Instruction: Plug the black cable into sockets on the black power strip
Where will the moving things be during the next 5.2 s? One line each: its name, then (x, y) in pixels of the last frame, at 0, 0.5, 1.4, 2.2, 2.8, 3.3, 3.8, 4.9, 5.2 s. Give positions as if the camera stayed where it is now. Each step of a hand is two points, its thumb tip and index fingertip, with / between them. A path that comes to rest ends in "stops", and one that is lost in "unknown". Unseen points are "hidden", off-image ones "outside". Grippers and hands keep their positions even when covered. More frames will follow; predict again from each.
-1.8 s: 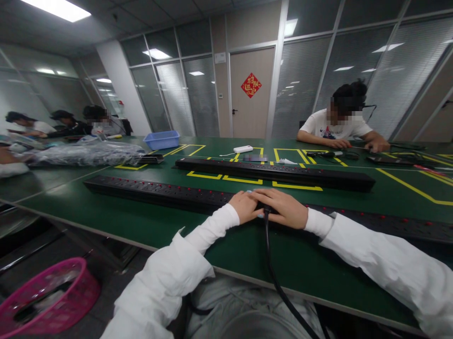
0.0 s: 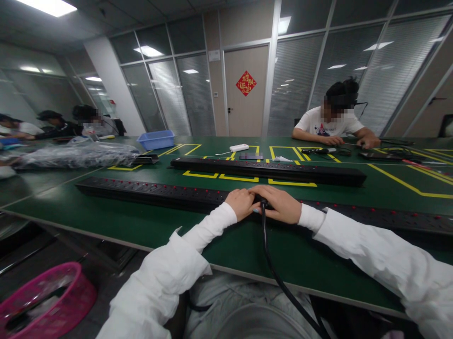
right hand: (258, 210)/(250, 193) (258, 211)/(250, 194) (259, 204)/(253, 190) (260, 205)/(254, 189) (260, 204)/(253, 187) (261, 203)/(252, 190) stops

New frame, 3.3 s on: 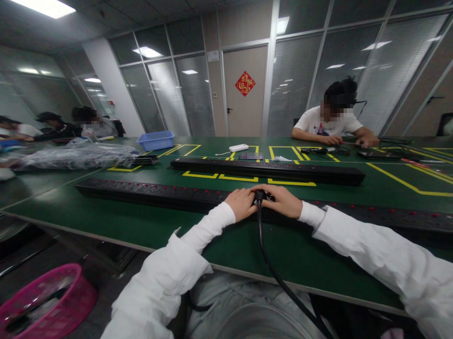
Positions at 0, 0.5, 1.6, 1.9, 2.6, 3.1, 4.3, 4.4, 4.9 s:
black power cable with plug: (263, 252) (262, 252) (263, 251) (265, 252) (279, 252) (297, 250) (283, 255) stops
right hand: (260, 202)/(252, 189) (261, 203)/(254, 191) (261, 199)/(255, 188) (263, 201)/(257, 190) (277, 202)/(270, 192) (278, 198)/(272, 192) (283, 206)/(269, 190) (283, 205)/(270, 190) (287, 201)/(282, 195)

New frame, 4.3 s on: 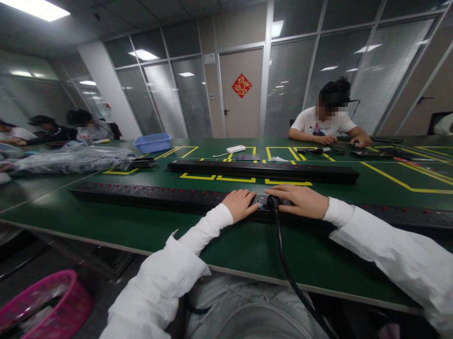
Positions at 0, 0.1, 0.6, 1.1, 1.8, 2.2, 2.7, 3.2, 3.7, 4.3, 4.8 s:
black power cable with plug: (281, 254) (281, 253) (282, 254) (282, 254) (259, 256) (257, 254) stops
right hand: (279, 206)/(266, 190) (279, 205)/(266, 190) (283, 201)/(279, 195) (282, 202)/(279, 198) (264, 203)/(260, 200) (260, 204)/(257, 196) (249, 212)/(252, 197) stops

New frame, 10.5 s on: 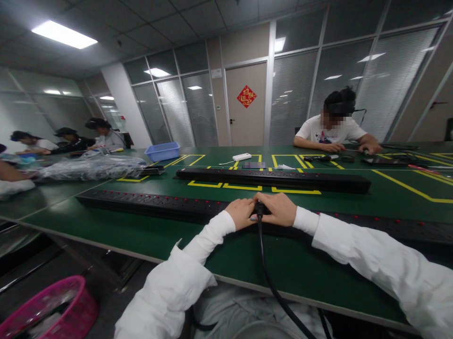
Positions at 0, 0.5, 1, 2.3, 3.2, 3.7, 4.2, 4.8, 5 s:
black power cable with plug: (263, 264) (264, 263) (263, 262) (264, 264) (264, 262) (263, 263) (266, 262) (285, 259) (294, 256)
right hand: (256, 216)/(257, 203) (256, 214)/(257, 203) (256, 213)/(257, 203) (256, 218)/(256, 203) (256, 217)/(256, 201) (257, 219)/(257, 203) (262, 215)/(264, 206) (272, 209)/(274, 202) (273, 205)/(276, 199)

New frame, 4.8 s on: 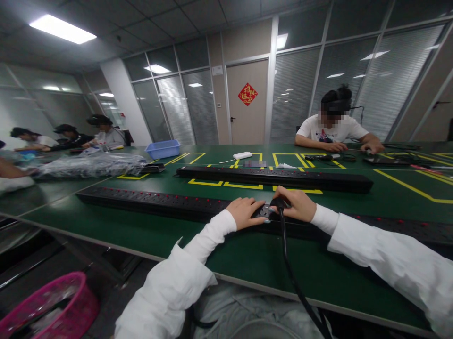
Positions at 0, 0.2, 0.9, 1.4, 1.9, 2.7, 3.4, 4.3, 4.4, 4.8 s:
black power cable with plug: (286, 259) (295, 256) (324, 247) (290, 258) (288, 259) (288, 261) (283, 268) stops
right hand: (273, 209)/(276, 201) (274, 205)/(277, 199) (281, 202)/(282, 199) (275, 209)/(278, 202) (275, 211)/(279, 203) (285, 212)/(276, 200) (285, 215)/(277, 204) stops

